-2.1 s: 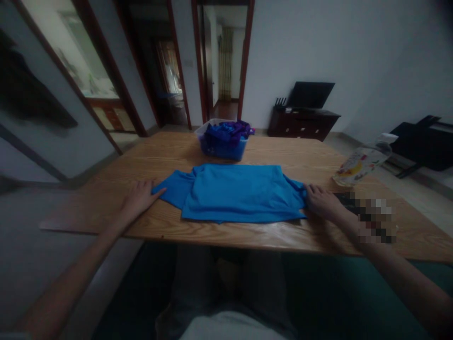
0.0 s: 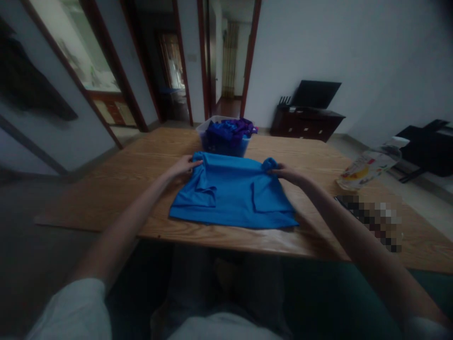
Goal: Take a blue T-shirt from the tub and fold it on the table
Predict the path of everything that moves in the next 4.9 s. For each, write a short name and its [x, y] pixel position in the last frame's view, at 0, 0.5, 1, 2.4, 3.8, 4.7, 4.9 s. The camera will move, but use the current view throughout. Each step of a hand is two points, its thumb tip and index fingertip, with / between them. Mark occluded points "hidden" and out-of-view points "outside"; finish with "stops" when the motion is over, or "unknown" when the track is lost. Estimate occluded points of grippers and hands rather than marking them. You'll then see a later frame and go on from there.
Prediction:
blue T-shirt: [234, 192] [233, 200] [242, 210] [260, 212] [231, 217] [237, 195] [239, 196]
left hand: [206, 163]/[201, 166] [199, 198]/[196, 194] [182, 243]/[194, 224] [225, 185]/[226, 182] [191, 248]/[204, 222] [219, 180]/[220, 181] [226, 185]/[220, 175]
right hand: [262, 171]/[265, 171] [273, 197]/[273, 186] [250, 294]/[234, 276] [289, 209]/[284, 206] [261, 257]/[243, 234] [253, 185]/[248, 186] [254, 190]/[254, 191]

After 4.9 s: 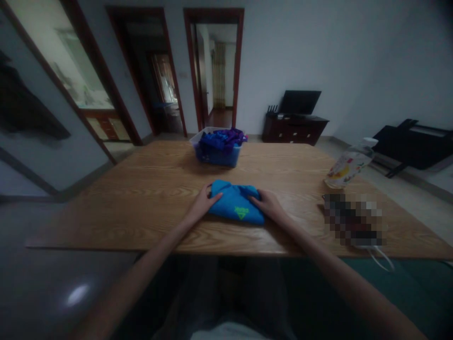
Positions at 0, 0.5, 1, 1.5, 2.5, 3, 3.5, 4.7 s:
blue T-shirt: [235, 202] [235, 190] [236, 183] [235, 182] [235, 183] [235, 183] [235, 181] [234, 203]
left hand: [221, 193]/[215, 183] [224, 185]/[218, 178] [224, 176]/[219, 173] [225, 176]/[221, 174] [224, 176]/[221, 173] [224, 176]/[222, 173] [227, 181]/[224, 174] [219, 209]/[225, 197]
right hand: [248, 196]/[249, 197] [242, 184]/[241, 183] [243, 174]/[245, 179] [243, 179]/[240, 173] [242, 179]/[240, 174] [243, 178]/[241, 174] [245, 175]/[244, 173] [254, 209]/[244, 201]

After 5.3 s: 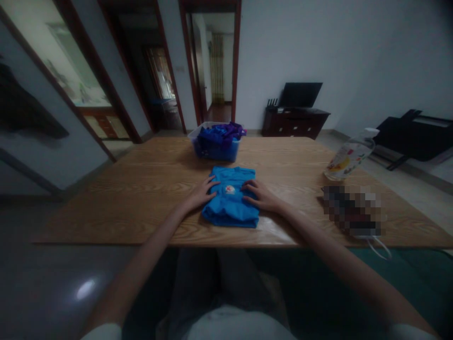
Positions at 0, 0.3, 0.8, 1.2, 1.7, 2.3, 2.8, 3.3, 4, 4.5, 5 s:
blue T-shirt: [231, 197] [232, 198] [229, 206] [227, 198] [227, 183] [226, 184] [228, 183] [227, 183] [228, 183] [232, 180] [235, 178]
left hand: [218, 194]/[221, 184] [216, 196]/[227, 191] [211, 251]/[218, 217] [217, 237]/[218, 212] [211, 169]/[216, 176] [217, 177]/[215, 175] [217, 182]/[213, 182] [215, 180]/[211, 179] [213, 180]/[205, 173] [215, 178]/[211, 164] [223, 182]/[223, 176]
right hand: [244, 198]/[240, 192] [244, 199]/[238, 191] [261, 240]/[245, 220] [251, 205]/[248, 206] unknown

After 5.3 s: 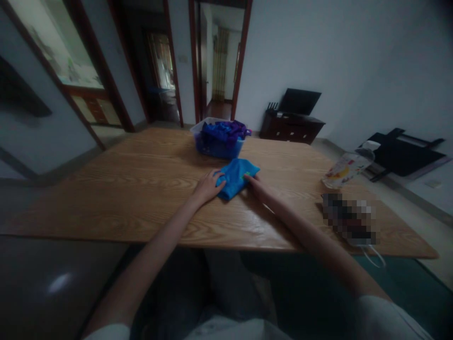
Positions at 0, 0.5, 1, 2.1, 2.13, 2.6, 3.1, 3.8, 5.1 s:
blue T-shirt: [236, 178] [234, 178] [229, 180] [234, 174] [234, 175] [232, 176] [235, 181] [237, 177] [242, 196]
left hand: [225, 181]/[225, 175] [223, 178]/[224, 177] [227, 175]/[223, 167] [228, 172]/[227, 166] [227, 172]/[225, 166] [226, 171]/[222, 169] [226, 177]/[219, 175] [236, 177]/[227, 160] [232, 197]/[237, 180]
right hand: [244, 174]/[243, 171] [240, 175]/[242, 166] [235, 182]/[237, 168] [243, 169]/[237, 167] [243, 169]/[237, 167] [238, 172]/[241, 163] [240, 176]/[241, 168] [244, 173]/[246, 160] [257, 196]/[251, 191]

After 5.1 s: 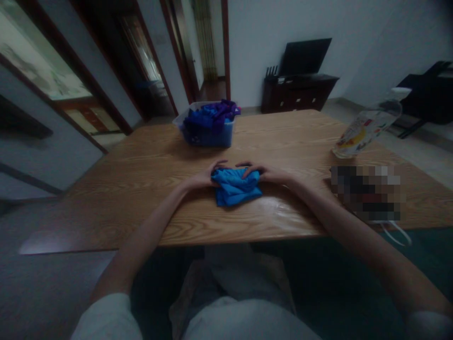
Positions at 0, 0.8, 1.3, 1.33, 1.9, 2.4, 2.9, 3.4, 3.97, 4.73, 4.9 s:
blue T-shirt: [237, 185] [236, 177] [235, 178] [235, 179] [241, 186] [235, 184] [235, 183] [234, 184] [240, 175] [237, 178] [236, 177]
left hand: [226, 188]/[231, 168] [228, 168]/[226, 164] [230, 176]/[228, 165] [229, 175]/[228, 165] [226, 191]/[235, 186] [221, 179]/[228, 167] [205, 172]/[206, 176] [206, 172]/[208, 175] [207, 173]/[211, 177] [217, 175]/[225, 167] [215, 172]/[222, 164]
right hand: [251, 183]/[245, 179] [241, 167]/[241, 161] [243, 174]/[239, 160] [243, 174]/[240, 160] [252, 178]/[250, 177] [253, 173]/[245, 173] [259, 169]/[256, 170] [249, 183]/[238, 169] [249, 160]/[251, 154] [239, 189]/[235, 168] [234, 205]/[231, 179]

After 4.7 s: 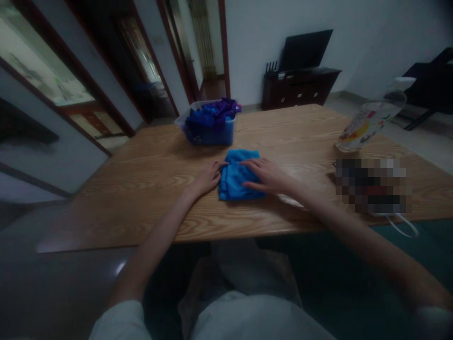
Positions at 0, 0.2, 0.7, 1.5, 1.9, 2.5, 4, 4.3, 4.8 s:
blue T-shirt: [240, 176] [239, 174] [238, 172] [240, 175] [240, 173] [238, 176] [243, 187] [242, 186] [239, 188]
left hand: [220, 173]/[228, 165] [218, 170]/[225, 162] [213, 169]/[220, 163] [235, 164]/[229, 157] [234, 154]/[230, 151] [229, 157]/[226, 146] [232, 174]/[242, 167] [231, 173]/[240, 166] [222, 195]/[240, 183]
right hand: [242, 186]/[238, 165] [237, 202]/[234, 176] [239, 186]/[230, 174] [251, 152]/[250, 148] [251, 152]/[253, 145] [248, 151]/[249, 144] [257, 154]/[256, 158] [262, 154]/[259, 157] [255, 164]/[252, 162]

